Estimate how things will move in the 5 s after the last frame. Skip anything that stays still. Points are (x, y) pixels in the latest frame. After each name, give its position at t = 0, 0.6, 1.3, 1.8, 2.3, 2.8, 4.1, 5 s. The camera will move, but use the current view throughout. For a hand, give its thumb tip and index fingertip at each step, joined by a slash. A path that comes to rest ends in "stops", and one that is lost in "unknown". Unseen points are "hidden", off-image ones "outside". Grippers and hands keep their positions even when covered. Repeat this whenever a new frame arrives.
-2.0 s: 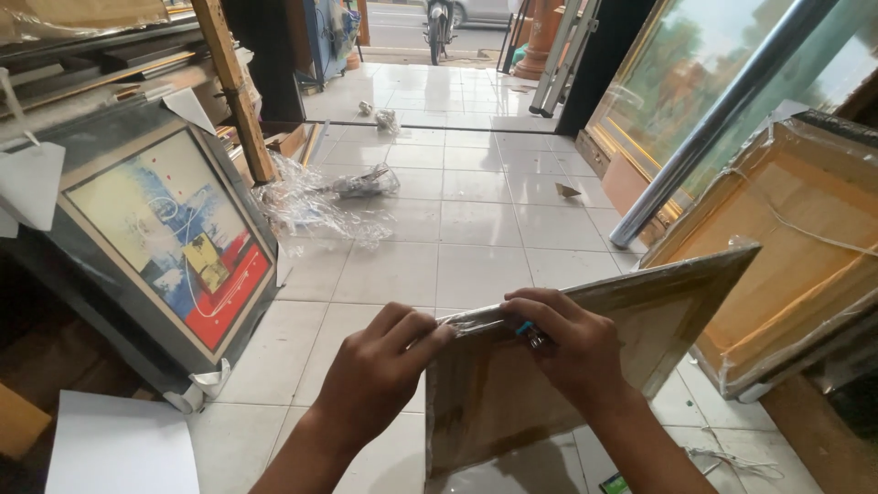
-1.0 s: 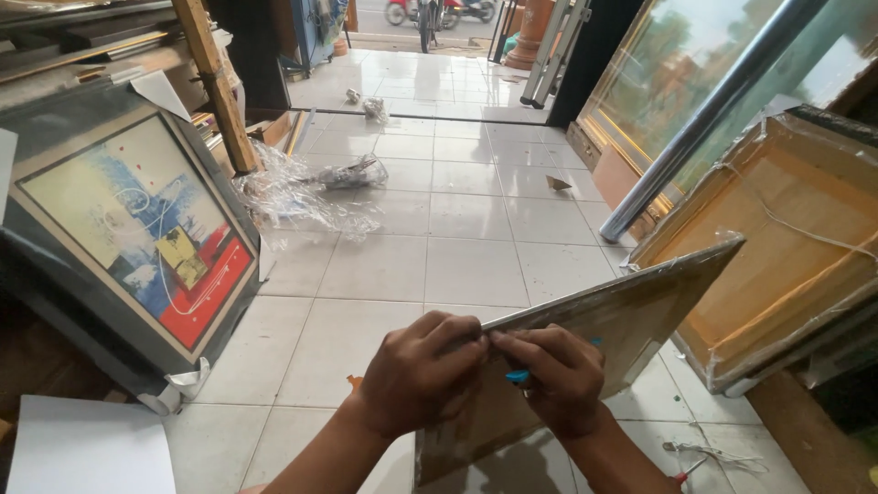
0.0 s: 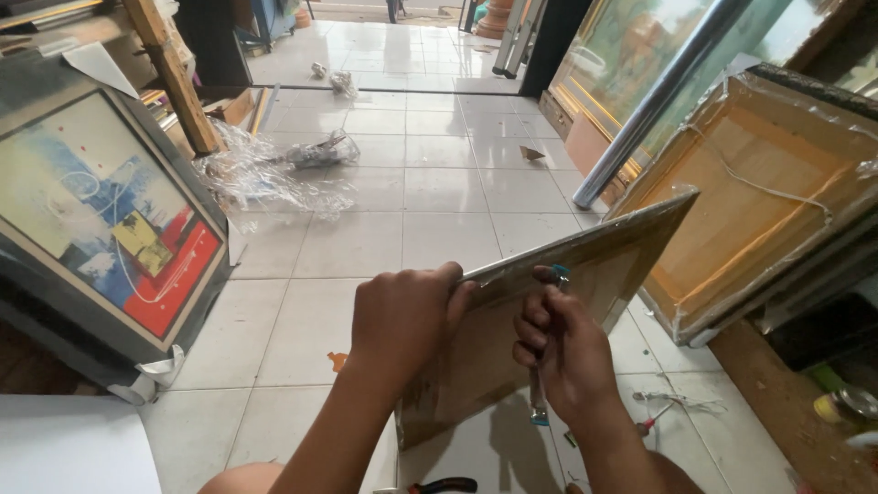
plastic-wrapped olive-gold picture frame: (530, 329) (541, 329) (546, 327) (537, 327) (561, 313) (570, 304) (566, 281) (568, 300)
metal stapler with blue tips: (545, 343) (534, 302) (501, 312) (513, 291) (554, 337) (521, 303) (516, 333) (584, 336)
left hand: (463, 284)/(439, 296) (466, 298)/(453, 295) (480, 322)/(462, 306) (467, 320)/(447, 284) (455, 308)/(471, 263) (458, 297)/(472, 283) (506, 290)/(494, 273) (492, 293)/(496, 273)
right hand: (553, 295)/(540, 272) (517, 309)/(527, 279) (505, 315)/(513, 302) (509, 293)/(509, 289) (590, 275)/(565, 304) (510, 310)/(487, 269) (490, 299)/(496, 295) (613, 269)/(598, 299)

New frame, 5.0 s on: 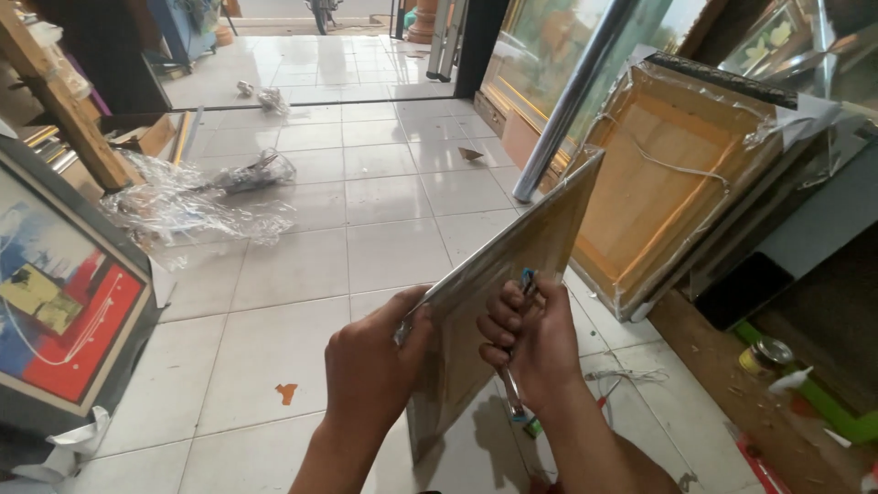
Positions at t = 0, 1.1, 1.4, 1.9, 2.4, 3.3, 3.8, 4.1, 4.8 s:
plastic-wrapped olive-gold picture frame: (497, 313) (507, 304) (500, 309) (481, 310) (486, 308) (463, 301) (451, 304) (458, 293) (455, 286)
metal stapler with blue tips: (519, 346) (463, 327) (460, 326) (508, 336) (482, 339) (449, 325) (483, 329) (497, 354) (430, 327)
left hand: (421, 316)/(424, 294) (430, 345)/(441, 305) (437, 341)/(440, 305) (420, 367)/(415, 286) (403, 357)/(422, 309) (396, 317)/(401, 289) (402, 324)/(386, 280) (396, 309)/(389, 276) (417, 323)/(397, 281)
right hand: (538, 276)/(528, 307) (467, 330)/(464, 321) (465, 328)/(472, 315) (462, 327)/(493, 353) (440, 326)/(446, 325) (421, 322)/(407, 345) (485, 289)/(454, 281) (515, 283)/(510, 314) (442, 328)/(435, 321)

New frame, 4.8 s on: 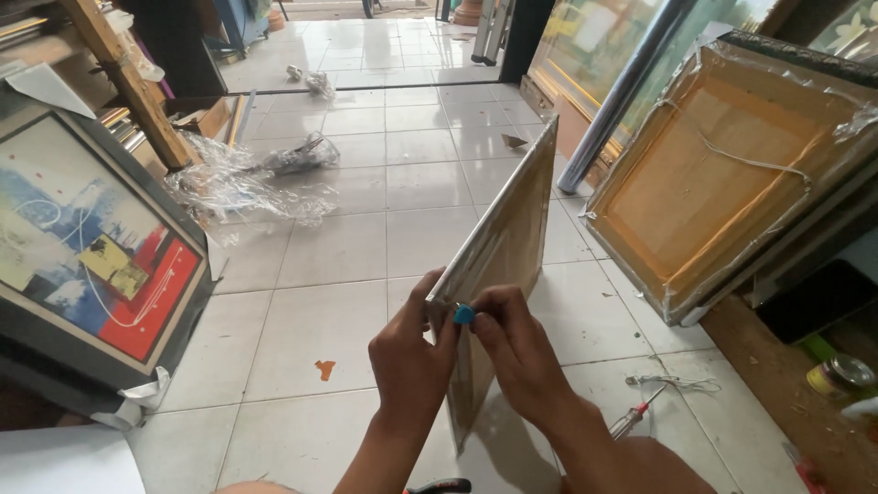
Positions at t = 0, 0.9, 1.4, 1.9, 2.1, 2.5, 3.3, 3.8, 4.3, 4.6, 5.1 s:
metal stapler with blue tips: (469, 317) (477, 318) (474, 313) (517, 347) (510, 350) (512, 315) (495, 345) (489, 313) (474, 360) (480, 355) (498, 354)
left hand: (456, 312)/(438, 268) (477, 329)/(464, 278) (476, 322)/(465, 274) (448, 319)/(449, 264) (455, 322)/(451, 264) (446, 323)/(453, 263) (457, 300)/(452, 282) (444, 295)/(433, 281) (443, 300)/(430, 284) (435, 296)/(423, 282) (431, 292)/(412, 270)
right hand: (481, 320)/(474, 312) (482, 317)/(471, 316) (480, 318)/(474, 311) (530, 290)/(487, 290) (532, 285)/(495, 301) (461, 322)/(481, 276) (464, 298)/(469, 327) (452, 318)/(460, 288) (461, 304)/(456, 308) (486, 307)/(477, 311) (513, 286)/(498, 315)

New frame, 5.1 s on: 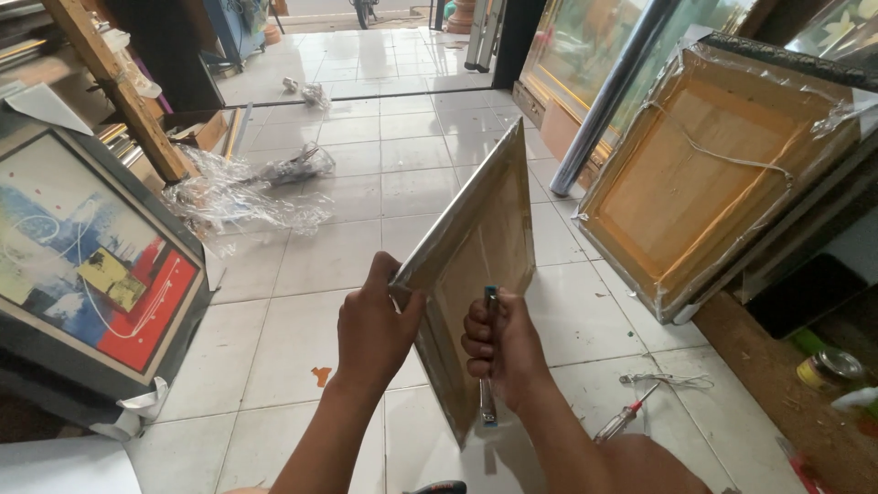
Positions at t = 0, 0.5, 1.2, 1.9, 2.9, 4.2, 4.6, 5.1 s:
plastic-wrapped olive-gold picture frame: (469, 280) (475, 279) (494, 273) (471, 280) (416, 339) (362, 265) (380, 317) (392, 333)
metal stapler with blue tips: (488, 357) (458, 315) (469, 307) (505, 339) (525, 399) (524, 332) (557, 341) (598, 321)
left hand: (421, 297)/(402, 277) (433, 304)/(413, 283) (466, 312)/(438, 285) (427, 309)/(402, 289) (322, 385)/(316, 374) (143, 287)/(186, 290) (173, 282)/(200, 278) (160, 279)/(122, 258)
right hand: (502, 289)/(488, 318) (469, 303)/(450, 308) (472, 299)/(467, 313) (525, 285)/(509, 299) (511, 359)/(503, 374) (499, 328)/(514, 337) (548, 314)/(552, 300) (588, 298)/(585, 269)

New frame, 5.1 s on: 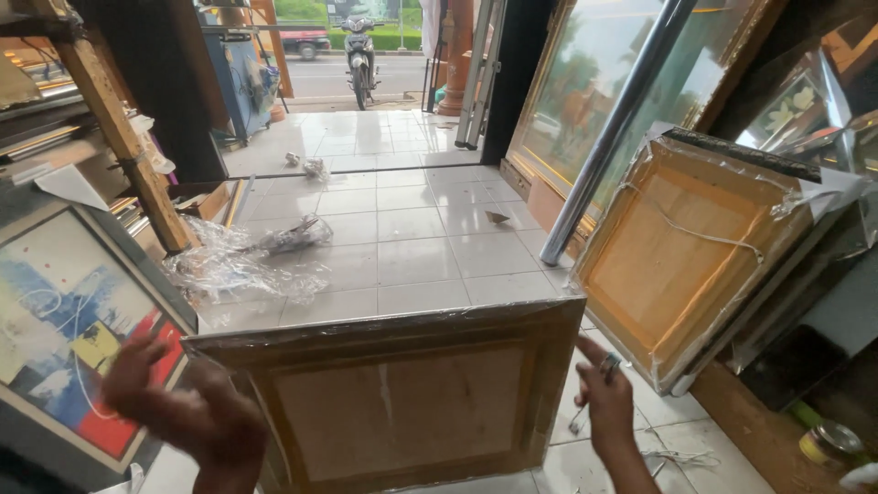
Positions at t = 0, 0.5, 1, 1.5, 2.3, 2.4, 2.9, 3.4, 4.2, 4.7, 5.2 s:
plastic-wrapped olive-gold picture frame: (395, 405) (399, 400) (389, 419) (394, 401) (387, 399) (387, 398) (391, 395) (404, 386) stops
metal stapler with blue tips: (594, 392) (610, 310) (544, 340) (546, 337) (525, 349) (521, 347) (525, 328) (574, 365) (558, 400) (486, 323) (487, 327)
left hand: (196, 356)/(167, 337) (411, 341)/(413, 299) (457, 358)/(450, 325) (464, 340)/(458, 330) (466, 336)/(463, 337) (467, 337)/(462, 338) (468, 311)/(458, 318) (464, 303)/(452, 314) (469, 309)/(461, 305) (465, 313)/(461, 308) (466, 322)/(462, 317)
right hand: (583, 369)/(579, 341) (586, 306)/(577, 303) (528, 337)/(511, 313) (525, 315)/(506, 320) (507, 323)/(496, 328) (497, 316)/(485, 321) (494, 321)/(491, 321) (570, 328)/(570, 316) (584, 347)/(551, 337) (495, 331)/(488, 317) (499, 336)/(502, 327)

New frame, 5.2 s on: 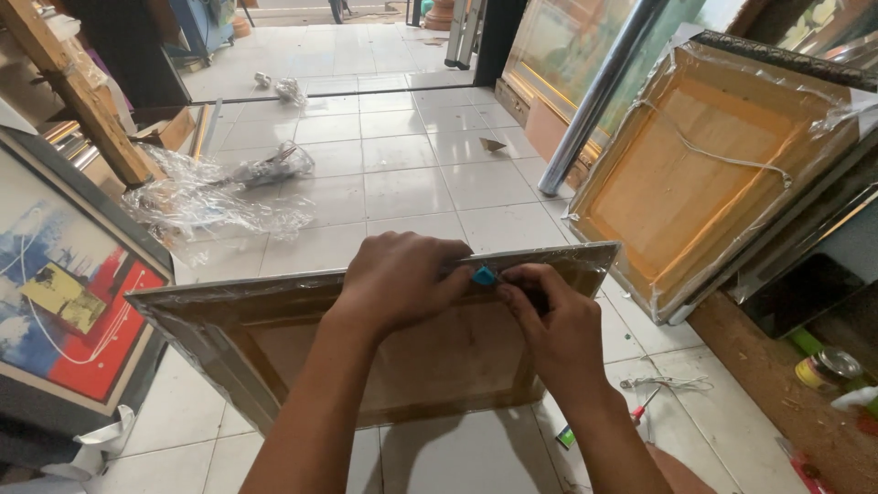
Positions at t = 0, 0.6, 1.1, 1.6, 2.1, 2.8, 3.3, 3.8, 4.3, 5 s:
plastic-wrapped olive-gold picture frame: (391, 351) (389, 351) (412, 353) (420, 350) (417, 352) (417, 353) (409, 345) (384, 359) (385, 354) (377, 355)
metal stapler with blue tips: (491, 277) (496, 269) (551, 313) (549, 304) (510, 284) (510, 284) (605, 284) (567, 284) (579, 301) (633, 316)
left hand: (467, 273)/(461, 265) (467, 273)/(460, 257) (450, 277)/(417, 283) (479, 273)/(452, 279) (480, 275)/(455, 288) (489, 291)/(474, 274) (430, 290)/(426, 272) (491, 299)/(464, 265) (519, 259)/(501, 276) (510, 259)/(497, 268)
right hand: (505, 287)/(509, 276) (509, 278)/(507, 273) (579, 262)/(541, 262) (564, 266)/(547, 254) (523, 294)/(523, 278) (519, 286)/(526, 279) (561, 283)/(581, 284) (573, 277)/(549, 252) (558, 273)/(555, 260) (671, 257)/(614, 249)

